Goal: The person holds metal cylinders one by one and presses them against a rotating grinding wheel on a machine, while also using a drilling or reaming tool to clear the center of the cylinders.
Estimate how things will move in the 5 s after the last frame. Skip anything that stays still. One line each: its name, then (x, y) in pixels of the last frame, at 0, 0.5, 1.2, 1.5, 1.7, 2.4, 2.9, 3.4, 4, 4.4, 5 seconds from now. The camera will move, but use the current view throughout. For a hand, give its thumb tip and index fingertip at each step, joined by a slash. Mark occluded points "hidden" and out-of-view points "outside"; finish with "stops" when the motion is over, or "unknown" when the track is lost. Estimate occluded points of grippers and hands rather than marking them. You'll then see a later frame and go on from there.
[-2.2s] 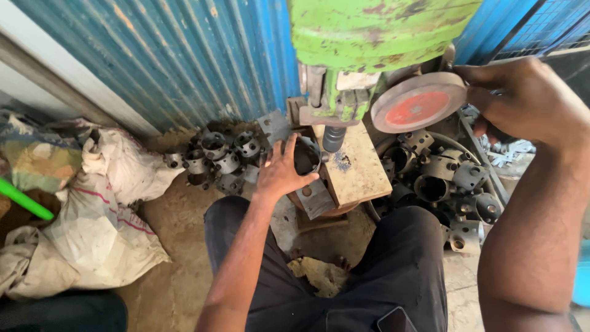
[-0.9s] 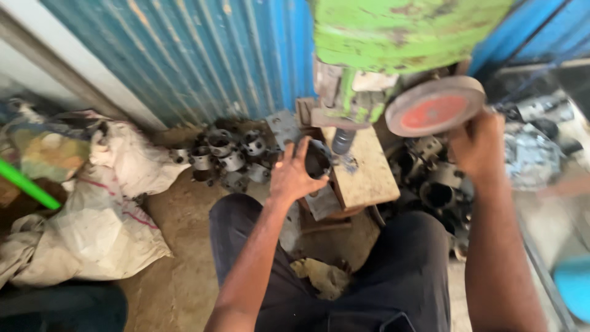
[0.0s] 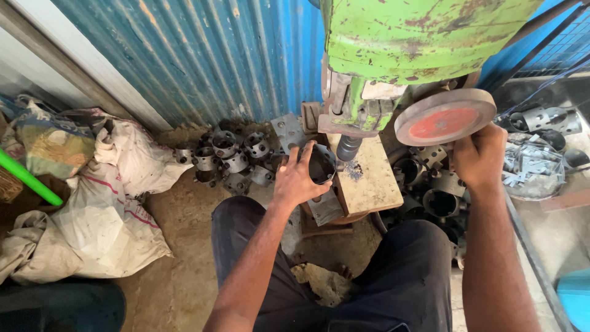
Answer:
right hand: (461, 125)/(448, 133) (463, 122)/(448, 137) (477, 121)/(460, 132) (461, 122)/(448, 135) (462, 123)/(449, 138) (460, 121)/(447, 137) (458, 120)/(444, 137) (457, 122)/(443, 134) (488, 108)/(477, 112) (488, 99)/(482, 106) (490, 114)/(476, 114)

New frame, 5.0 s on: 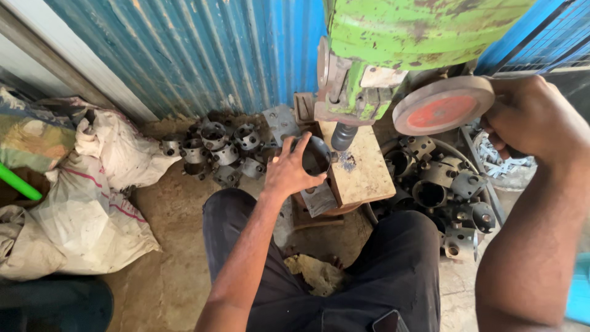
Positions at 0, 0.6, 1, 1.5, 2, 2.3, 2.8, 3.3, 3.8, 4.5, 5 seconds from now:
drill press feed lever with black knobs: (479, 78) (477, 84) (471, 72) (476, 76) (469, 70) (469, 71) (470, 74) (465, 74) stops
right hand: (486, 102)/(473, 103) (480, 108)/(473, 119) (465, 112)/(457, 117) (489, 107)/(472, 109) (458, 117)/(448, 122) (453, 115)/(446, 118) (455, 116)/(444, 120) (458, 115)/(444, 119) (458, 110)/(443, 122) stops

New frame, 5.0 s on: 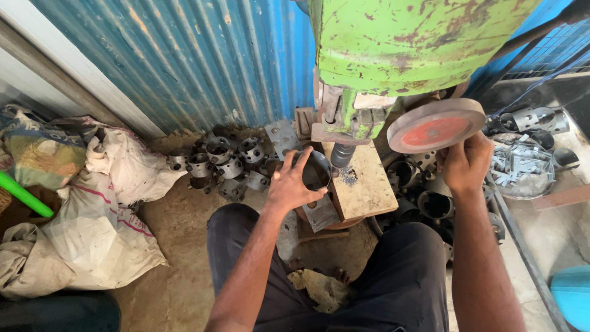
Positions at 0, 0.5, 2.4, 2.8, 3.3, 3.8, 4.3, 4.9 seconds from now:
metal cylinder with holes and studs: (313, 171) (314, 171) (205, 165) (228, 167) stops
drill press feed lever with black knobs: (459, 90) (460, 91) hidden (481, 93) (507, 68) (397, 97) (376, 90) (449, 82)
left hand: (323, 194)/(310, 148) (323, 195)/(310, 148) (209, 156)/(197, 150) (271, 241)/(269, 232) (397, 273)/(398, 263) (400, 204)/(395, 182) (390, 195)/(388, 187) (327, 230)/(323, 231)
right hand: (457, 123)/(442, 137) (455, 124)/(439, 137) (519, 95)/(511, 115) (532, 69)/(520, 91) (574, 46)/(568, 70) outside (582, 74)/(583, 96) (545, 21)/(543, 41)

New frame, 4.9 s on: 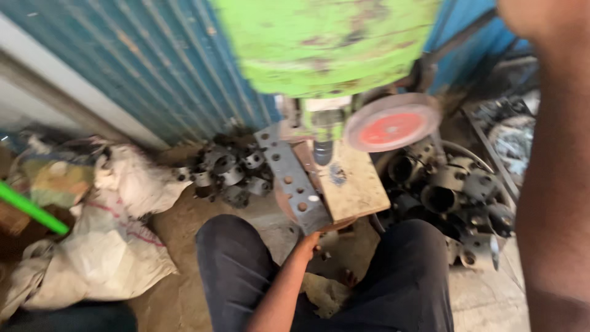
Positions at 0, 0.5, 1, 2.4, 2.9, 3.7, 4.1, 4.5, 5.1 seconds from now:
metal cylinder with holes and studs: (324, 243) (235, 189) (299, 179) (302, 172) stops
drill press feed lever with black knobs: (433, 66) (452, 62) (441, 73) (433, 80) (434, 75) (436, 83) (437, 83) (436, 81) (435, 72)
left hand: (324, 223)/(321, 224) (261, 201)/(244, 189) (301, 211)/(315, 181) (317, 192)/(303, 152) stops
right hand: outside/(528, 16) outside/(520, 4) (494, 22)/(493, 45) (429, 137)/(420, 131) (429, 126)/(420, 129) (431, 128)/(422, 130) (434, 130)/(424, 133) (432, 127)/(423, 128) (420, 129)/(425, 122)

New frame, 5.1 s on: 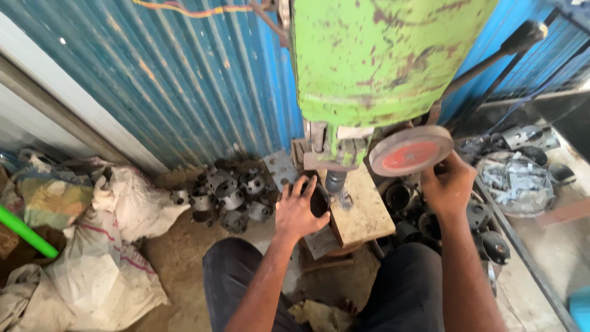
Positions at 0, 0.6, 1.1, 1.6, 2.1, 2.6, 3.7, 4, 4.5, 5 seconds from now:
drill press feed lever with black knobs: (437, 106) (434, 109) (433, 110) (431, 110) (443, 120) (443, 113) (441, 117) (439, 103) (436, 111) (435, 110)
left hand: (326, 216)/(314, 178) (327, 217)/(314, 179) (327, 217)/(314, 180) (327, 218)/(313, 179) (330, 216)/(301, 182) (324, 229)/(302, 183) (325, 215)/(302, 176) stops
right hand: (426, 157)/(429, 151) (425, 157)/(429, 147) (427, 156)/(428, 146) (412, 157)/(411, 146) (506, 97)/(494, 92) (504, 70)/(494, 71) (460, 144)/(460, 130) (436, 160)/(433, 153) (452, 152)/(430, 149) (446, 147)/(429, 150)

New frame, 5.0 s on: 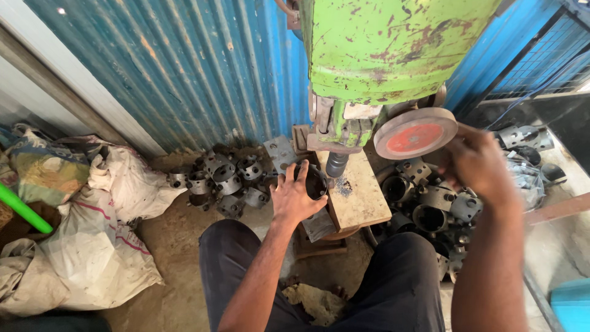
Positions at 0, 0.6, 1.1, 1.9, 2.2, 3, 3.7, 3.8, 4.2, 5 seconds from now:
drill press feed lever with black knobs: (441, 100) (442, 98) (439, 98) (440, 95) (440, 97) (438, 98) (435, 104) (434, 105) (435, 103) (456, 113)
right hand: (449, 137)/(432, 139) (437, 143)/(426, 150) (435, 143)/(424, 150) (438, 145)/(428, 139) (439, 145)/(426, 142) (439, 145)/(427, 141) (434, 147)/(423, 146) (434, 147)/(423, 145) (433, 146)/(421, 149) (509, 118)/(494, 107)

